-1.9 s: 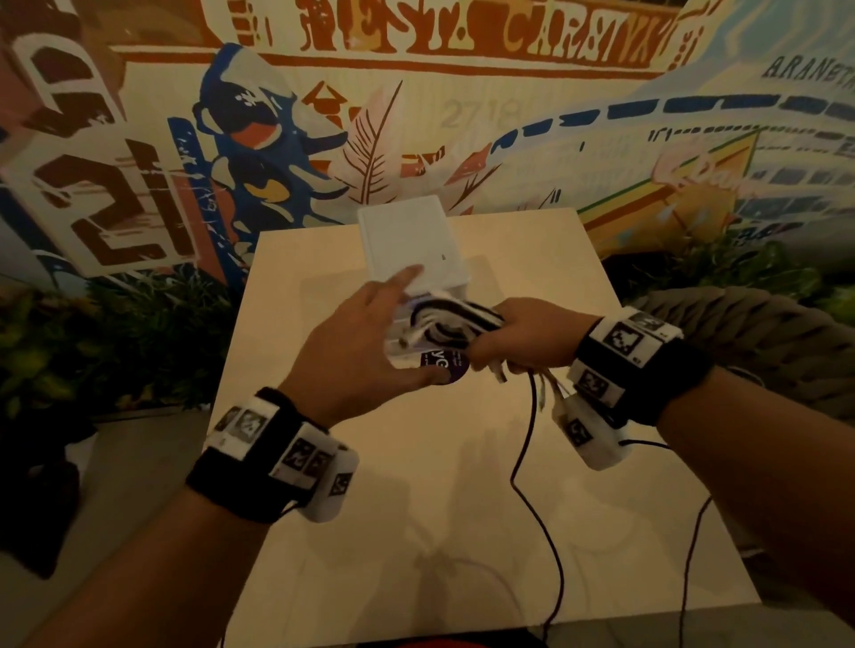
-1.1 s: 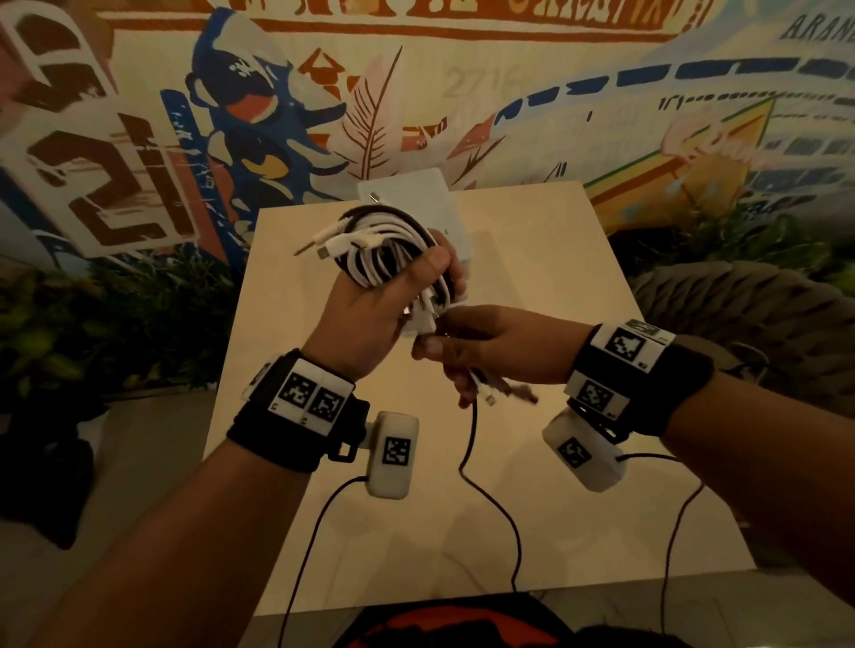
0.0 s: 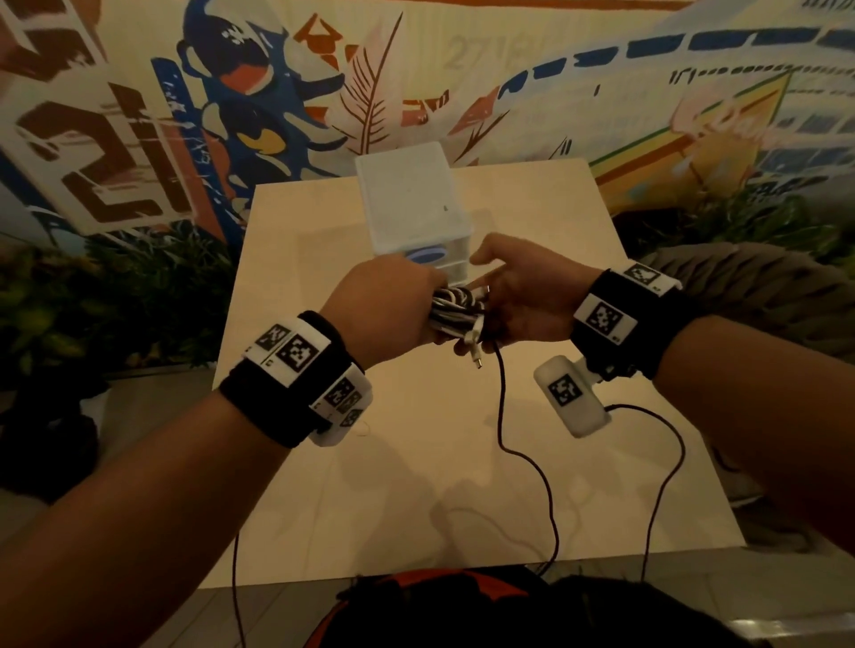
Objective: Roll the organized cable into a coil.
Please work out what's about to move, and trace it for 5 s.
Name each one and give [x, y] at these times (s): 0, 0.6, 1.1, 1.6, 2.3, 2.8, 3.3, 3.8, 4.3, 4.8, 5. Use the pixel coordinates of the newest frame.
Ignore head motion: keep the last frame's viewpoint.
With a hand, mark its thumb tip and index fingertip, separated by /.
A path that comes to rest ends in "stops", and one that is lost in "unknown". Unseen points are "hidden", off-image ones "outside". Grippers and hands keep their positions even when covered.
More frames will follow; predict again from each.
bundle of black and white cables: [457, 313] [458, 327] [457, 267] [409, 237] [478, 319] [473, 324] [455, 319] [449, 262] [423, 245] [416, 248] [433, 261]
left hand: [451, 326]/[438, 302] [457, 339]/[457, 296] [492, 297]/[490, 288] [449, 240]/[459, 232] [482, 329]/[464, 301] [465, 326]/[447, 327] [444, 340]/[441, 318] [468, 346]/[470, 302] [479, 244]/[499, 244] [460, 253]/[473, 241] [472, 277]/[467, 281]
right hand: [464, 272]/[443, 322] [448, 358]/[455, 360] [468, 328]/[450, 318] [435, 320]/[440, 322] [472, 246]/[464, 334] [448, 358]/[460, 356] [456, 349]/[464, 349] [475, 308]/[460, 306] [450, 301]/[425, 303] [448, 330]/[431, 326] [452, 310]/[446, 330]

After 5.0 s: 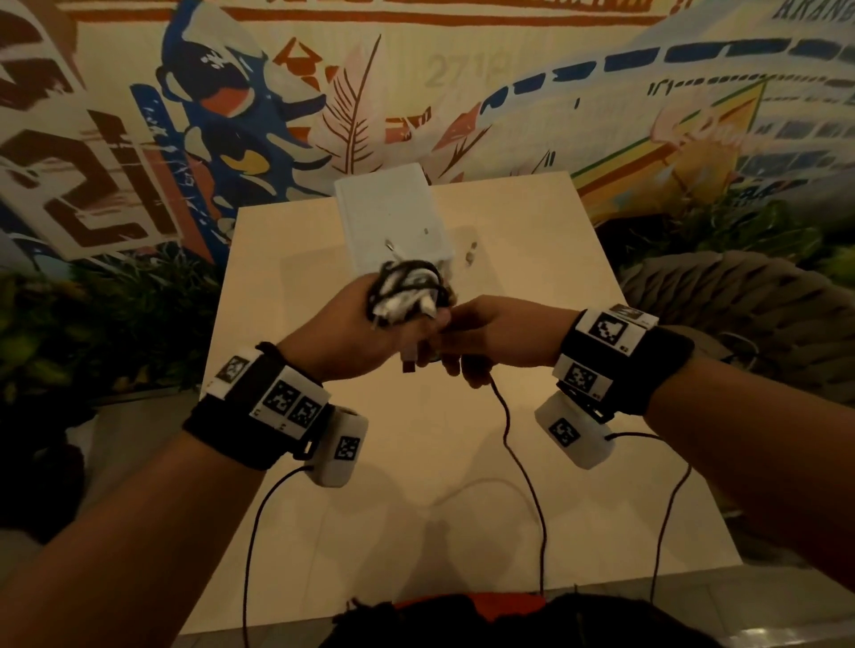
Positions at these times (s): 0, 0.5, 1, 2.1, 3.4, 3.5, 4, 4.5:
bundle of black and white cables: [409, 294] [399, 283] [429, 337] [440, 336] [389, 213] [389, 211] [365, 211] [420, 274]
left hand: [448, 310]/[443, 315] [431, 299]/[438, 280] [426, 346]/[429, 326] [430, 345]/[417, 345] [444, 217]/[446, 186] [447, 215]/[454, 189] [415, 215]/[402, 215] [438, 301]/[427, 266]
right hand: [431, 341]/[426, 363] [433, 330]/[450, 352] [445, 274]/[462, 340] [432, 370]/[451, 353] [397, 267]/[373, 243] [402, 273]/[375, 242] [434, 281]/[438, 296] [448, 221]/[449, 298]

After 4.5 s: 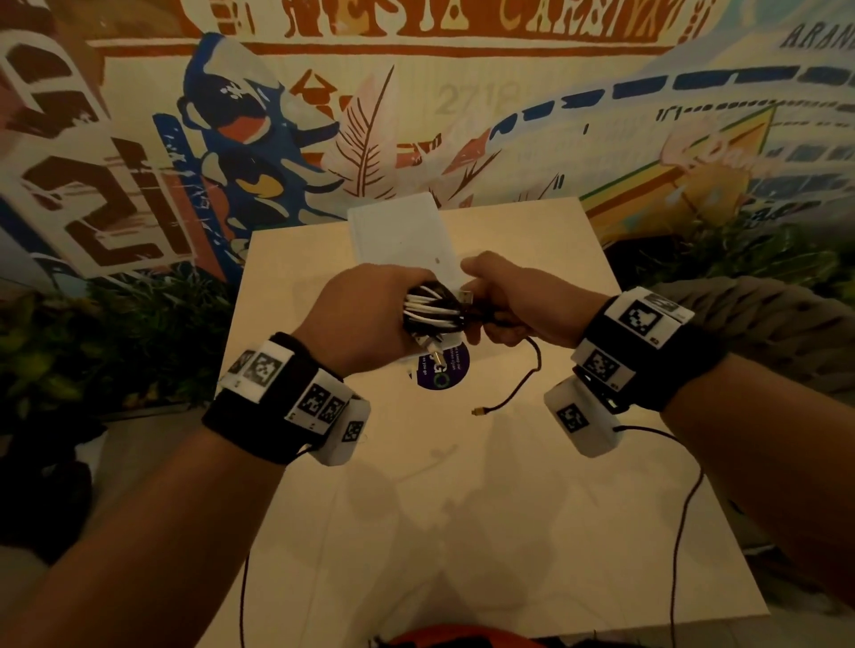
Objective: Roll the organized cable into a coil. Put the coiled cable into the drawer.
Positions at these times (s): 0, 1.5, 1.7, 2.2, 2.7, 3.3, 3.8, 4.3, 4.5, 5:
bundle of black and white cables: [433, 310] [441, 348] [433, 334] [403, 307] [361, 290] [446, 341] [425, 352] [442, 364] [434, 360] [402, 257]
left hand: [451, 338]/[440, 301] [441, 367]/[437, 341] [440, 362]/[442, 292] [458, 332]/[462, 301] [407, 286]/[398, 289] [448, 354]/[448, 332] [450, 358]/[446, 357] [475, 334]/[479, 338] [463, 371]/[463, 344] [395, 270]/[391, 261]
right hand: [461, 259]/[461, 335] [432, 374]/[443, 367] [428, 359]/[447, 358] [408, 373]/[392, 345] [441, 342]/[435, 361] [475, 355]/[457, 364] [468, 324]/[458, 322] [444, 307]/[452, 297] [437, 314]/[438, 308] [439, 351]/[432, 355]

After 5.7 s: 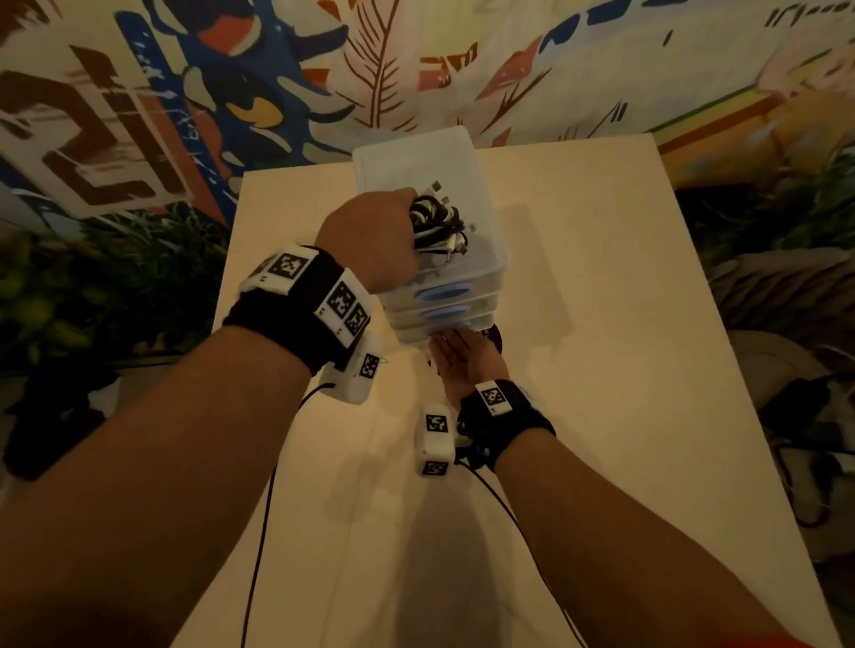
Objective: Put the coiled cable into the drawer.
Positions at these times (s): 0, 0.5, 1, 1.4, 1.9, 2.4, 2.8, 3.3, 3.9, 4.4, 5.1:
bundle of black and white cables: [436, 224] [432, 237] [428, 257] [472, 440] [457, 376] [462, 363] [467, 372] [454, 386] [452, 376] [442, 383] [434, 383]
clear plastic drawer with blue handle: [448, 330] [451, 366] [452, 393] stops
left hand: [418, 243]/[412, 220] [422, 245]/[413, 216] [417, 254]/[409, 224] [480, 398]/[485, 390] [483, 355]/[468, 348] [449, 355]/[441, 351] [447, 358]/[445, 363] [452, 362]/[441, 360] [449, 375]/[445, 334] [449, 372]/[438, 333] [440, 373]/[430, 335]
right hand: [456, 328]/[447, 322] [465, 396]/[453, 387] [477, 443]/[463, 448] [460, 391]/[460, 304] [439, 335]/[452, 325] [458, 350]/[450, 332] [452, 352]/[445, 331] [461, 362]/[447, 334] [458, 397]/[451, 384] [491, 407]/[494, 405] [482, 420]/[483, 416]

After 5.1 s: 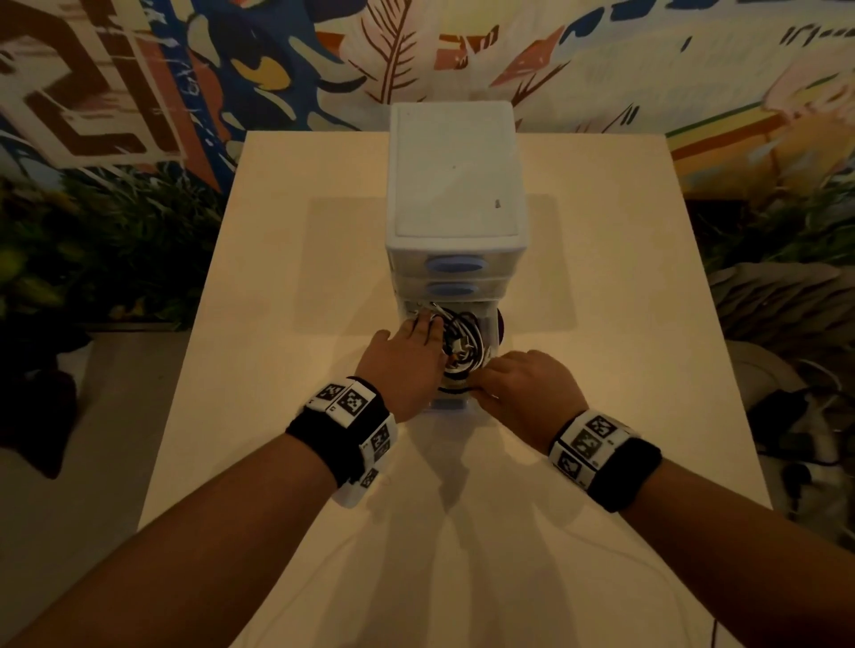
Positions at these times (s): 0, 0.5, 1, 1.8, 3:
bundle of black and white cables: [456, 346] [460, 333] [446, 328] [438, 300] [438, 300]
clear plastic drawer with blue handle: [450, 363] [450, 363] [450, 363] [450, 363] [449, 315]
left hand: [442, 351]/[434, 313] [444, 366]/[440, 331] [423, 236]/[414, 190] [423, 228]/[366, 174] [421, 218]/[421, 217]
right hand: [482, 401]/[484, 397] [437, 387]/[437, 333] [432, 382]/[438, 324] [481, 409]/[487, 422] [468, 320]/[458, 315]

